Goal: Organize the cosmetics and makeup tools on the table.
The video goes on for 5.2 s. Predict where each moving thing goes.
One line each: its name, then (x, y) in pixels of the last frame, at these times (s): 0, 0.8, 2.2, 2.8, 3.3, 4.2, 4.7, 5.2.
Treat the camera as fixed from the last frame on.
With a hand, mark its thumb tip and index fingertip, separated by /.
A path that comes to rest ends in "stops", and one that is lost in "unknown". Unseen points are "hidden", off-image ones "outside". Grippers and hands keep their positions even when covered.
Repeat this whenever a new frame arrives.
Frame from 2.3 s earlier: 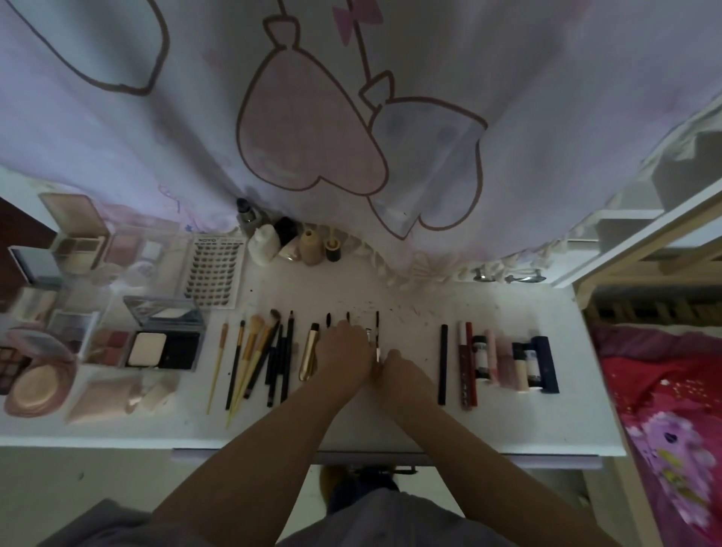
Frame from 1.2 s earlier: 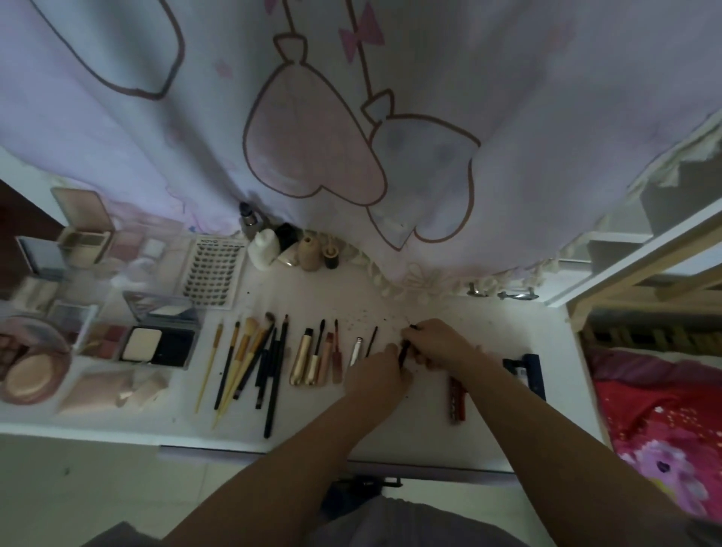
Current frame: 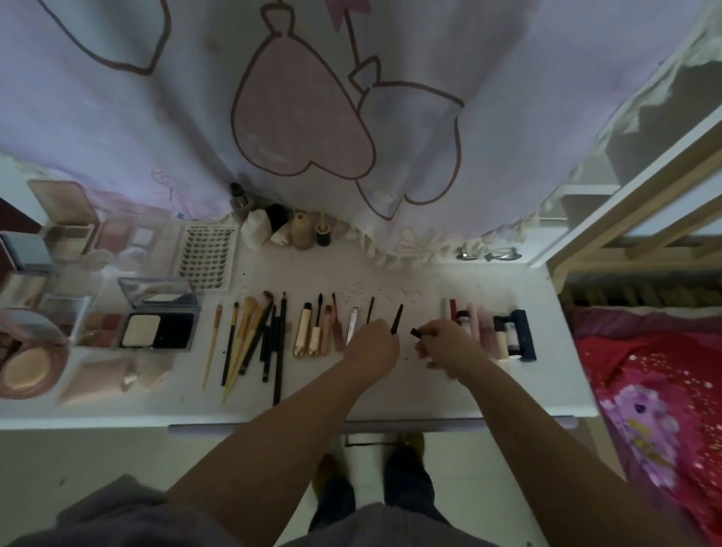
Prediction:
black eyeliner pen: (396, 323) (382, 327) stops
black eyeliner cap: (417, 334) (389, 340) (389, 340) (389, 340) (389, 340) (389, 340) (389, 340) hidden
slim brown lip gloss tube: hidden (454, 343) (406, 320) (417, 317) (392, 318) (397, 314) (413, 301) (413, 301)
slim lip gloss wand with silver handle: hidden hidden hidden hidden (499, 308) (415, 299) (419, 286) (419, 286)
red lip liner pencil: (453, 310) (453, 310) (453, 310) (453, 310) (453, 310) (453, 310) (459, 319) (464, 298)
left hand: (392, 332)/(386, 339) (432, 321)/(423, 326) (401, 318)/(389, 320) (410, 316)/(396, 317) (377, 319)/(369, 326) (394, 313)/(371, 310) (440, 320)/(425, 318) (430, 311)/(424, 312)
right hand: (421, 338)/(414, 332) (446, 285)/(451, 296) (417, 294)/(426, 315) (421, 296)/(429, 318) (492, 312)/(489, 314) (398, 340)/(404, 347) (429, 289)/(443, 303) (436, 301)/(441, 325)

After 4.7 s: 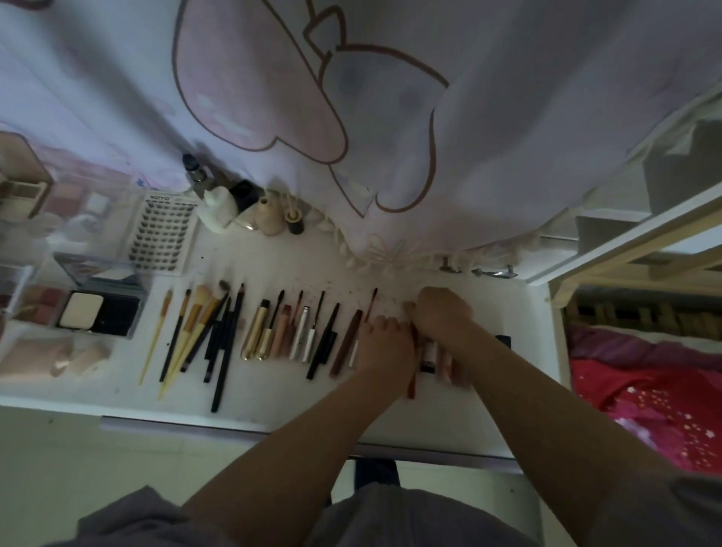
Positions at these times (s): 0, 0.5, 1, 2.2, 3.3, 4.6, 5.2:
red lip liner pencil: (413, 359) (404, 343) (387, 380) (359, 356) (376, 381) stops
pale pink lip tint bottle with black base: (429, 358) (429, 358) hidden hidden (402, 322) (411, 321) (387, 322)
black lip tint applicator cap: hidden hidden hidden hidden hidden (450, 322) (462, 334)
left hand: (412, 335)/(398, 328) (395, 331)/(391, 328) (384, 360)/(382, 354) (364, 313)/(355, 314) (401, 324)/(397, 326) (412, 320)/(403, 323) (394, 320)/(395, 333)
right hand: (407, 297)/(421, 314) (401, 323)/(403, 350) (392, 353)/(393, 382) (385, 318)/(394, 330) (412, 316)/(409, 316) (434, 314)/(437, 318) (457, 337)/(447, 337)

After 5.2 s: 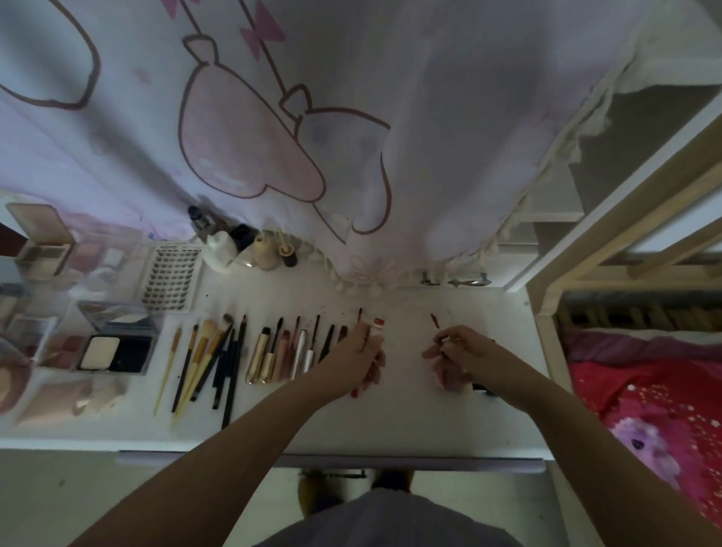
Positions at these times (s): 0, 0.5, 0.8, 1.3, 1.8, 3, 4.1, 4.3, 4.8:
pale pink lip tint bottle with black base: (375, 333) (388, 321) (392, 315) stops
black lip tint applicator cap: (443, 337) (418, 315) (411, 311) stops
slim pink and silver lipstick: (439, 374) (439, 374) (439, 374) (439, 374) (436, 343) (390, 346) (392, 332) stops
pink lipstick cap: hidden hidden hidden hidden hidden (457, 345) (406, 335) stops
left hand: (381, 331)/(383, 343) (394, 325)/(392, 316) (396, 318)/(392, 311) (430, 363)/(419, 364) (432, 351)/(417, 351) (385, 354)/(392, 355) (395, 336)/(387, 328) (387, 351)/(376, 333) (451, 356)/(433, 358)
right hand: (441, 341)/(432, 342) (419, 323)/(414, 312) (411, 315)/(412, 308) (450, 334)/(444, 336) (426, 320)/(438, 326) (450, 343)/(442, 339) (430, 334)/(430, 308) (465, 323)/(457, 316) (445, 335)/(455, 346)

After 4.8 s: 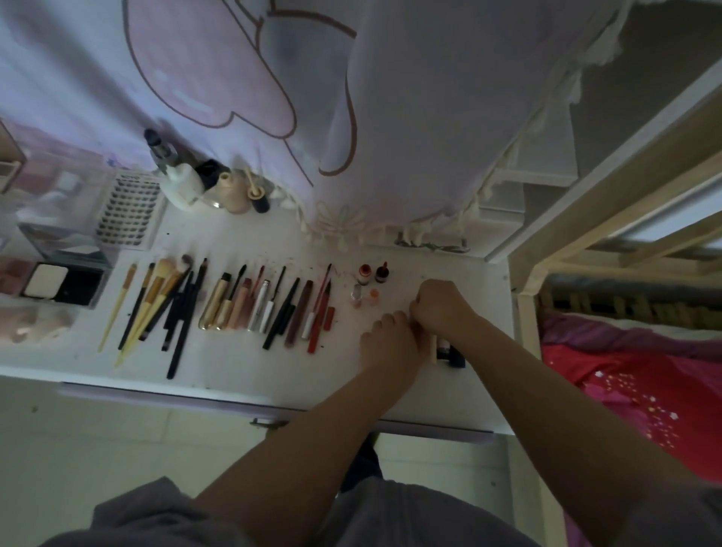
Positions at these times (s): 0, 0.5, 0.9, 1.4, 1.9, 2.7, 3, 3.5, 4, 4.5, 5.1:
dusty rose lip gloss bottle: (421, 336) (400, 324) (380, 348) (353, 383) (326, 396) (317, 360) (331, 323) (341, 316) stops
dusty rose applicator cap: hidden hidden hidden hidden hidden (388, 356) (376, 324) (364, 317) stops
peach lip gloss bottle: (432, 350) (432, 350) (432, 350) (432, 350) (432, 350) (432, 350) (432, 350) (432, 350) (432, 350) (398, 343) (383, 344)
left hand: (418, 323)/(400, 324) (396, 331)/(388, 328) (385, 339)/(388, 365) (364, 367)/(359, 393) (340, 377)/(334, 409) (320, 372)/(334, 370) (342, 334)/(339, 326) (347, 320)/(334, 309) (375, 370)/(372, 363) (400, 341)/(390, 341) (390, 341)/(388, 335)
right hand: (416, 301)/(423, 313) (389, 297)/(406, 337) (382, 305)/(383, 349) (361, 346)/(364, 379) (349, 380)/(347, 394) (389, 354)/(382, 345) (370, 325)/(375, 318) (361, 317)/(370, 310) (418, 305)/(416, 297) (397, 314)/(415, 331) (400, 317)/(396, 339)

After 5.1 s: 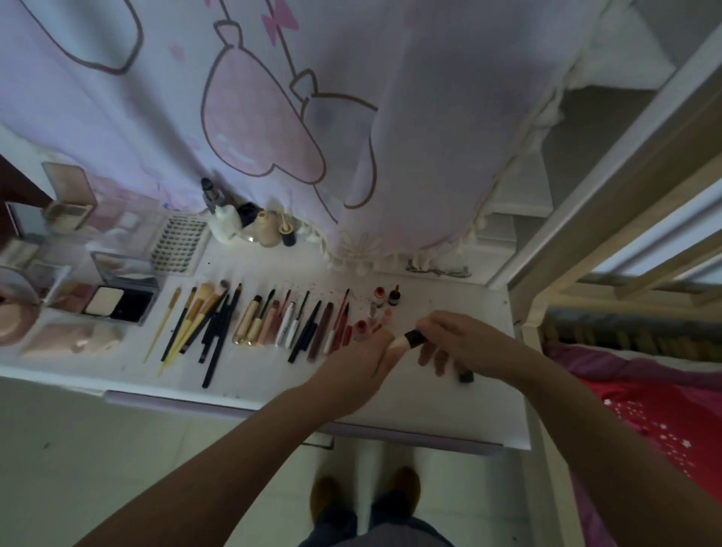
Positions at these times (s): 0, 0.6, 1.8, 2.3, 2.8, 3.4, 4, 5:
peach lip gloss bottle: (398, 345) (394, 338) (426, 307) (430, 307) stops
black lip gloss applicator cap: hidden hidden (464, 304) (449, 300) stops
pale pink lip tint bottle with black base: (412, 337) (412, 337) (412, 337) (412, 337) (412, 337) (416, 370) (421, 359) (416, 337)
left hand: (404, 343)/(402, 342) (400, 340)/(395, 329) (431, 306)/(426, 310) (432, 307)/(423, 304) (402, 352)/(387, 347) (408, 377)/(399, 370) (425, 356)/(414, 371) (418, 341)/(415, 343)
right hand: (412, 321)/(409, 341) (410, 317)/(406, 339) (458, 311)/(453, 306) (445, 306)/(441, 299) (439, 332)/(434, 334) (408, 349)/(423, 371) (424, 337)/(432, 370) (467, 332)/(462, 335)

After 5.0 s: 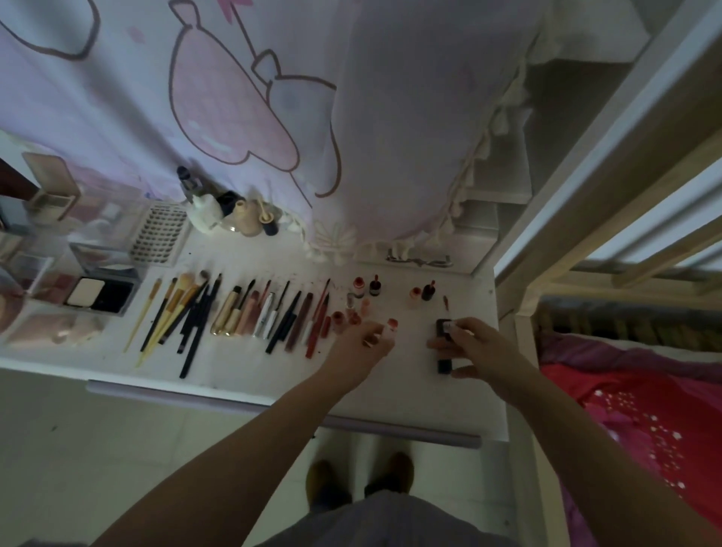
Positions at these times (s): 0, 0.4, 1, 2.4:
black lip tint applicator cap: (448, 326) (415, 320) stops
navy rectangular lipstick: (444, 347) (444, 347) (444, 347) (374, 350)
left hand: (393, 333)/(391, 335) (395, 321)/(393, 317) (385, 355)/(382, 358) (385, 353)/(384, 336)
right hand: (444, 323)/(439, 327) (409, 322)/(414, 318) (445, 311)/(455, 316) (419, 350)/(423, 337)

